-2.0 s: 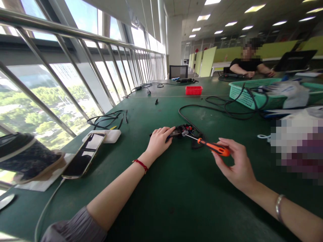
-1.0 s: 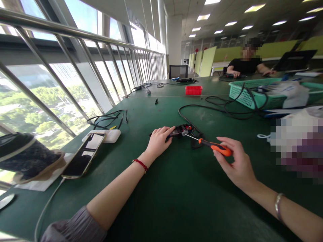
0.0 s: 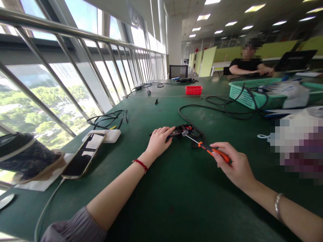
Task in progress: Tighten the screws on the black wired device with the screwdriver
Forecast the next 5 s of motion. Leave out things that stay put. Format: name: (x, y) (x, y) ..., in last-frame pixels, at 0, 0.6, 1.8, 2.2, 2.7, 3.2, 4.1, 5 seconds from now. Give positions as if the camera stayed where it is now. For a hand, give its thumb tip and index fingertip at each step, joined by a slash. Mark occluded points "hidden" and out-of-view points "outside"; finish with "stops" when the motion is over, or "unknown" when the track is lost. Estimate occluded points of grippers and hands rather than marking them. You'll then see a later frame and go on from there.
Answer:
orange and black screwdriver: (211, 151) (212, 150) (218, 147) (217, 147) (216, 142) (215, 145) (215, 143) (216, 140)
right hand: (213, 153)/(211, 149) (215, 152)/(212, 148) (222, 147)/(217, 147) (222, 146)/(217, 147) (219, 146)/(219, 141) (223, 149)/(219, 140) (222, 147)/(221, 140) (223, 146)/(225, 136)

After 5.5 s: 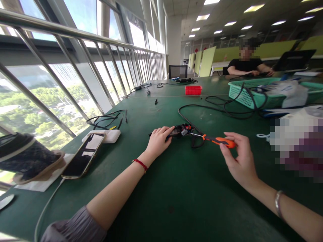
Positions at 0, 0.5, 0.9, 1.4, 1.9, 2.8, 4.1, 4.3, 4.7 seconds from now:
orange and black screwdriver: (215, 140) (215, 142) (214, 146) (212, 147) (213, 143) (214, 143) (215, 142) (215, 143) (215, 145)
right hand: (221, 146)/(224, 136) (220, 146)/(220, 138) (218, 147)/(216, 142) (215, 150)/(215, 144) (217, 148)/(219, 139) (218, 148)/(221, 138) (218, 149)/(221, 139) (218, 148)/(219, 140) (224, 147)/(220, 139)

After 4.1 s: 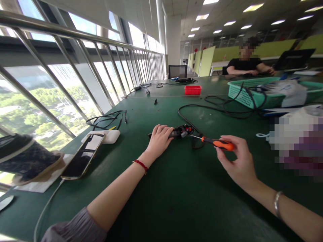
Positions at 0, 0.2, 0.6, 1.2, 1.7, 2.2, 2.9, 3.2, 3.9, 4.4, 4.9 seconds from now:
right hand: (217, 149)/(221, 138) (218, 147)/(219, 140) (224, 146)/(220, 139) (222, 146)/(219, 138) (220, 145)/(220, 137) (217, 148)/(221, 138) (217, 147)/(217, 140) stops

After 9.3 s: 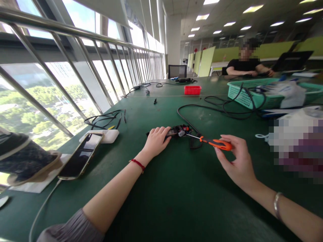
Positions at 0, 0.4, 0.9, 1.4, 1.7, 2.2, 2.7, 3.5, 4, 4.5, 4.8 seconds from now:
right hand: (216, 149)/(221, 138) (216, 149)/(218, 140) (216, 147)/(216, 139) (225, 145)/(217, 135) (222, 148)/(219, 136) (221, 148)/(222, 135) (220, 149)/(224, 135) stops

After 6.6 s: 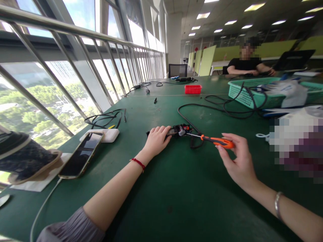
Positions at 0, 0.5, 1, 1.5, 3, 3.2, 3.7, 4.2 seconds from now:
orange and black screwdriver: (213, 141) (213, 141) (213, 141) (213, 141) (212, 147) (205, 153) (201, 164) (200, 164)
black wired device: (174, 130) (174, 131) (174, 130) (174, 130) (174, 131) (173, 131) (152, 128) (121, 123)
left hand: (170, 136)/(171, 128) (171, 135)/(171, 128) (171, 135)/(171, 128) (171, 135)/(171, 128) (171, 136)/(171, 129) (171, 137)/(170, 129) (152, 133)/(150, 129) (124, 127)/(119, 125)
right hand: (218, 147)/(222, 135) (218, 147)/(221, 136) (218, 148)/(221, 137) (217, 147)/(222, 136) (214, 150)/(211, 144) (207, 161)/(200, 154) (204, 173)/(196, 168) (203, 173)/(194, 167)

